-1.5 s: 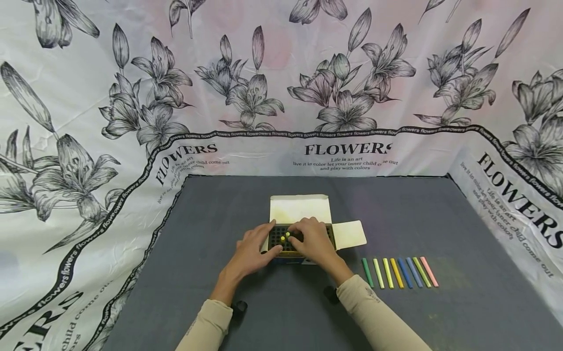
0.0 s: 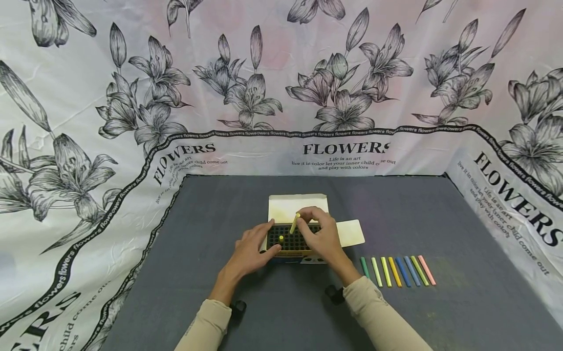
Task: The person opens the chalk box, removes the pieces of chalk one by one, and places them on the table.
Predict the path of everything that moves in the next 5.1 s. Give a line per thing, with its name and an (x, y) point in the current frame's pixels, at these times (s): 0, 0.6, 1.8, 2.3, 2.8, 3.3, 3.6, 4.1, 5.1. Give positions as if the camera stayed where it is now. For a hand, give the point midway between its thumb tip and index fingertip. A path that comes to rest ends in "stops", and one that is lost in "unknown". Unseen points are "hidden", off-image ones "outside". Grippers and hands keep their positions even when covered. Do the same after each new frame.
pale yellow chalk stick: (294, 223) (337, 218) (434, 263) stops
right hand: (301, 217) (344, 209) (431, 248) (431, 253) (432, 252) (399, 219) (365, 212) (309, 227) (286, 238)

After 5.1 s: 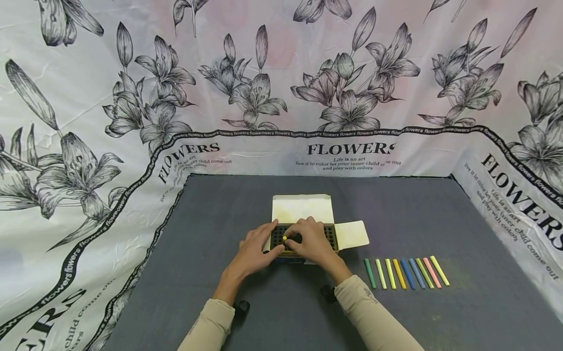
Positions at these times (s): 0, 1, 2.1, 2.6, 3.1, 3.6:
bright yellow chalk stick: (285, 239) (287, 231) (379, 228) (443, 247) (448, 265) (451, 270)
right hand: (289, 239) (293, 225) (386, 219) (444, 235) (444, 251) (444, 254)

